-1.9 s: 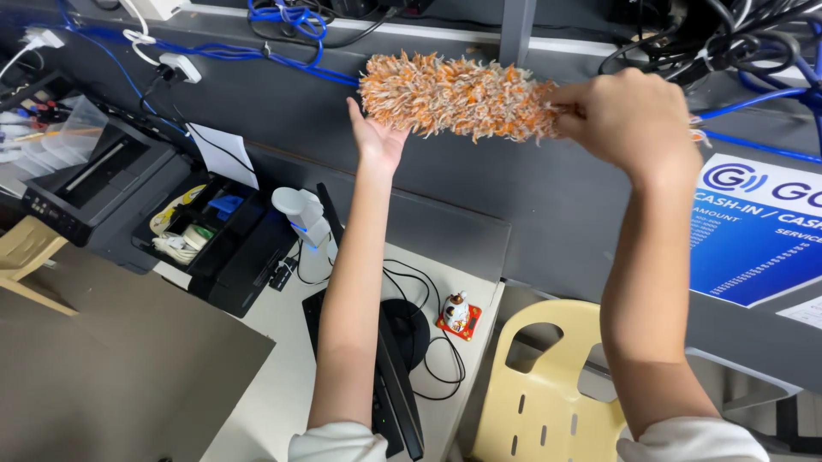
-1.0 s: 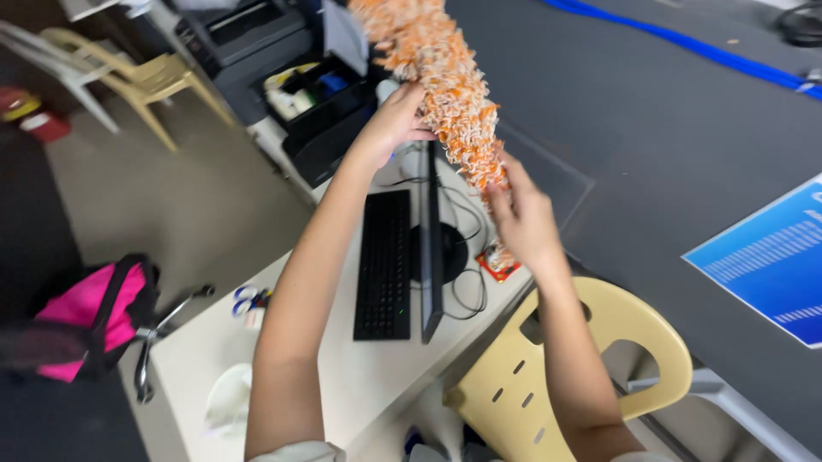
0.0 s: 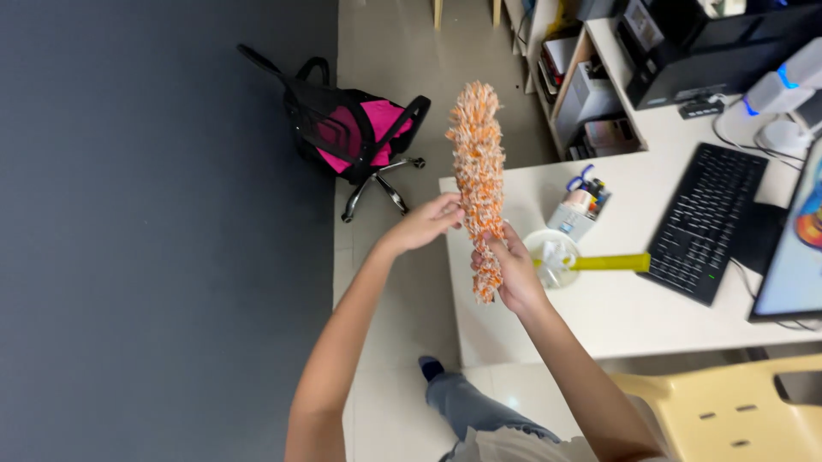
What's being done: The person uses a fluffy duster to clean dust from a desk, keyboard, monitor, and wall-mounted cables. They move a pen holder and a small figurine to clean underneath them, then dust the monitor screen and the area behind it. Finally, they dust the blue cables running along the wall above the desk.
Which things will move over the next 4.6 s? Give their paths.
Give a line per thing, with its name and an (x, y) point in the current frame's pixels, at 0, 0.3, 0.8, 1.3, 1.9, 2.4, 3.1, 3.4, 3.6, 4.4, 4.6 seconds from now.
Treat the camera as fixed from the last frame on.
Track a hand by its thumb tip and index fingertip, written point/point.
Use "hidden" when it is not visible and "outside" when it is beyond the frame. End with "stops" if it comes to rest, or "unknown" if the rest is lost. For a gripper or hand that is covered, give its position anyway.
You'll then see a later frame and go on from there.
orange and white fluffy duster: (479, 190) (454, 194) (456, 148) (492, 99) (562, 39) (713, 22) outside outside outside outside outside
left hand: (462, 213)/(467, 202) (430, 207)/(443, 203) (426, 158)/(441, 158) (468, 79)/(479, 90) (545, 47)/(557, 46) (668, 39)/(698, 31) outside outside outside outside outside
right hand: (487, 236)/(484, 223) (451, 223)/(453, 214) (445, 170)/(454, 166) (461, 122)/(474, 115) (522, 65)/(537, 63) (644, 50)/(670, 42) outside outside outside outside (820, 79)/outside

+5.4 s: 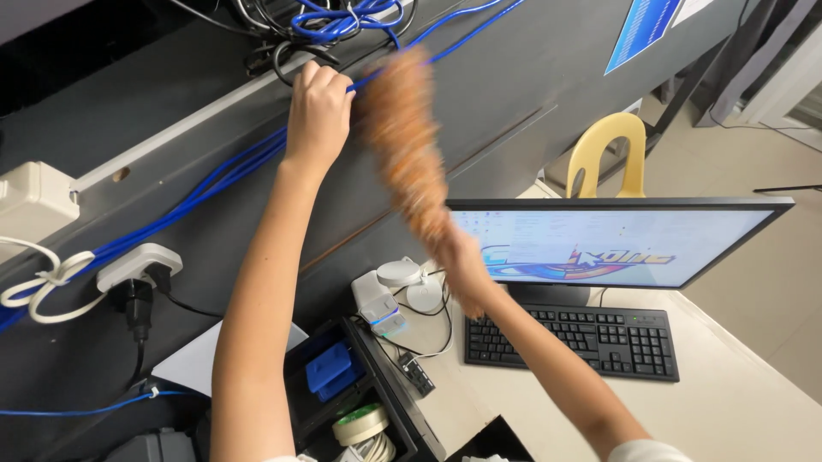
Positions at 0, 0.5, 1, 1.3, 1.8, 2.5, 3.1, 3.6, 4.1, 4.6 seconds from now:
orange and white fluffy duster: (417, 180) (453, 205) (427, 179) (384, 198) (496, 142) (533, 158) (473, 153) (454, 162) (396, 173) (323, 227)
bundle of long blue cables: (267, 148) (286, 136) (287, 129) (279, 126) stops
left hand: (354, 94)/(350, 88) (376, 99)/(378, 97) (403, 76)/(400, 76) (398, 70)/(394, 69) (349, 119)/(364, 116) (337, 80)/(362, 83) (355, 74)/(362, 75) (347, 84)/(358, 86) (259, 141)/(285, 131) (214, 186)/(237, 167)
right hand: (444, 240)/(440, 212) (472, 254)/(474, 226) (437, 238)/(437, 207) (402, 244)/(398, 210) (518, 219)/(520, 181) (545, 221)/(541, 172) (515, 198)/(496, 165) (499, 227)/(478, 184) (447, 250)/(438, 212) (389, 270)/(371, 245)

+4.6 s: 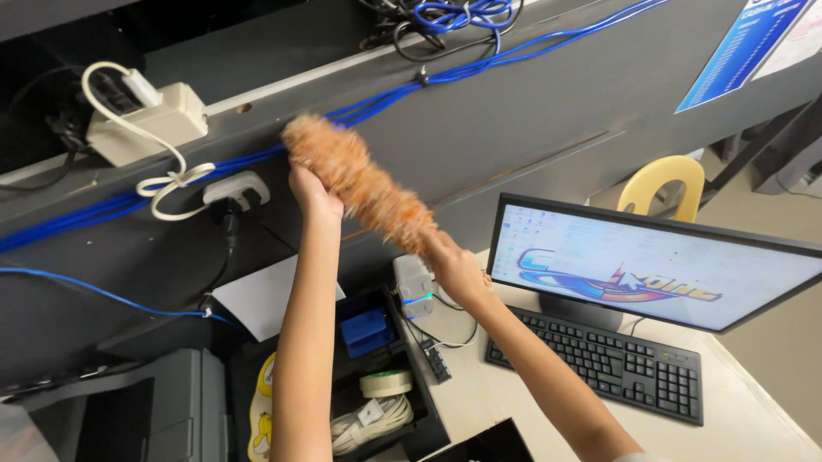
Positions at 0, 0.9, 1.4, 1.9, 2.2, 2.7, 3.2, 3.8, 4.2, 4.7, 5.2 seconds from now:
orange and white fluffy duster: (381, 203) (422, 187) (349, 217) (457, 140) (364, 129) (421, 141) (431, 104) (376, 131) (474, 60) (421, 94) (401, 82)
bundle of long blue cables: (366, 108) (366, 108) (366, 108) (301, 131) (264, 149) (329, 122) (313, 126) (306, 120) (242, 162) stops
left hand: (294, 148)/(315, 137) (276, 167)/(289, 157) (268, 168)/(276, 170) (278, 144)/(271, 138) (244, 137)/(238, 134) (299, 147)/(298, 137) (305, 121)/(311, 110) (289, 120)/(297, 115) (243, 145)/(262, 154) (278, 146)/(297, 152) (261, 158)/(274, 145)
right hand: (432, 254)/(421, 228) (432, 251)/(433, 219) (391, 280)/(390, 246) (512, 170)/(488, 142) (407, 114)/(377, 112) (459, 124)/(432, 121) (468, 101)/(440, 94) (412, 128)/(386, 119) (524, 98)/(513, 74) (461, 90)/(440, 84) (433, 67)/(409, 66)

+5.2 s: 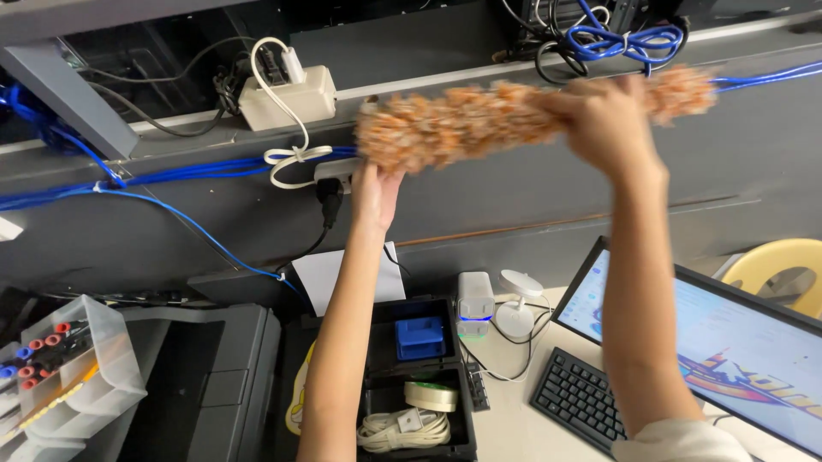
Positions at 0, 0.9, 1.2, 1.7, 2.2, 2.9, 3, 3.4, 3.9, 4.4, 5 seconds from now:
orange and white fluffy duster: (527, 117) (608, 103) (502, 110) (462, 126) (532, 118) (467, 145) (431, 147) (560, 137) (528, 137) (539, 184) (493, 203)
bundle of long blue cables: (344, 153) (409, 143) (333, 160) (492, 110) (492, 110) (492, 110) (492, 110) (492, 110) (492, 110) (395, 142) (390, 147)
white looped power cord: (298, 155) (298, 155) (298, 155) (298, 155) (306, 154) (328, 123) (332, 122) (326, 133) (328, 139) (296, 156) (296, 156)
left hand: (365, 151)/(380, 141) (388, 147)/(388, 141) (379, 149)/(391, 135) (334, 158)/(351, 139) (316, 169)/(298, 137) (328, 134)/(317, 125) (326, 133)/(320, 123) (330, 146)/(323, 126) (335, 150)/(331, 120) (370, 153)/(369, 143) (361, 156)/(353, 151)
right hand: (567, 110)/(541, 103) (660, 111)/(629, 98) (533, 108)/(507, 99) (495, 122)/(469, 114) (587, 136)/(563, 116) (512, 147)/(492, 136) (474, 149)/(458, 138) (613, 181)/(601, 166) (568, 194)/(559, 173) (586, 231)/(572, 200) (510, 269)/(507, 240)

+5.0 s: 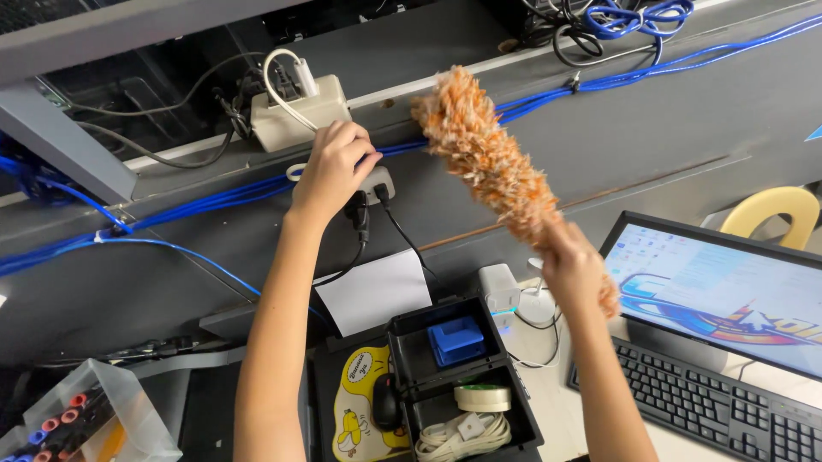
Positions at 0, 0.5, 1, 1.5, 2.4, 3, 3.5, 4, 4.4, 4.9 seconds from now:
orange and white fluffy duster: (514, 187) (549, 204) (532, 202) (508, 218) (512, 124) (611, 150) (530, 135) (513, 162) (458, 166) (436, 159)
bundle of long blue cables: (405, 148) (428, 138) (427, 139) (399, 150) (383, 156) (432, 127) (404, 133) (491, 112) stops
left hand: (379, 161)/(370, 157) (384, 161)/(387, 150) (392, 160)/(387, 150) (384, 159)/(385, 159) (382, 162)/(384, 148) (394, 148)/(393, 141) (395, 140)/(396, 133) (387, 130)/(395, 118) (269, 171)/(268, 165) (209, 203)/(205, 198)
right hand: (542, 250)/(535, 221) (571, 271)/(577, 244) (565, 264)/(567, 237) (539, 266)/(536, 242) (559, 117)/(536, 104) (654, 152)/(624, 143) (570, 142)/(549, 135) (570, 183)/(560, 166) (509, 177)/(499, 165) (473, 170)/(447, 161)

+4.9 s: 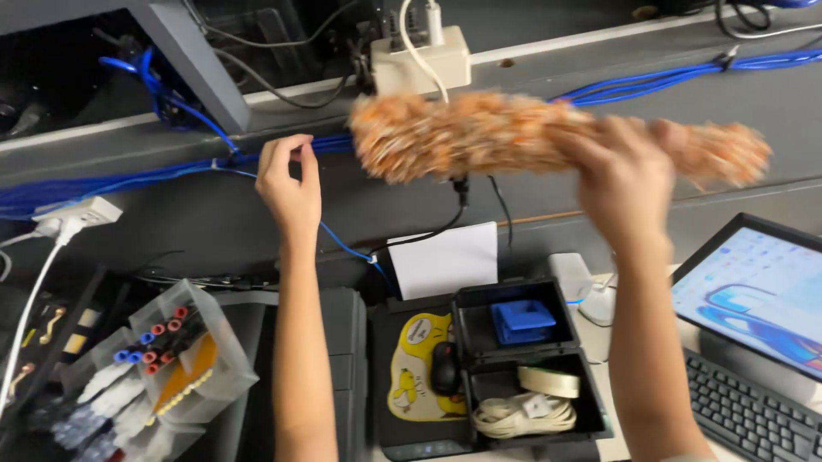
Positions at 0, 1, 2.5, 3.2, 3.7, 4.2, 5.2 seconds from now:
orange and white fluffy duster: (546, 139) (613, 106) hidden (567, 119) (606, 115) (647, 100) (435, 140)
white looped power cord: (430, 74) (400, 143) (388, 168) (381, 152) (390, 149) (392, 147) (373, 81)
left hand: (310, 145)/(308, 139) (383, 174)/(371, 137) (381, 164)/(373, 169) (373, 160)/(367, 160) (368, 163)/(364, 160) (368, 165)/(363, 161) (244, 202)/(262, 184)
right hand: (583, 157)/(559, 143) (715, 146)/(706, 128) unknown

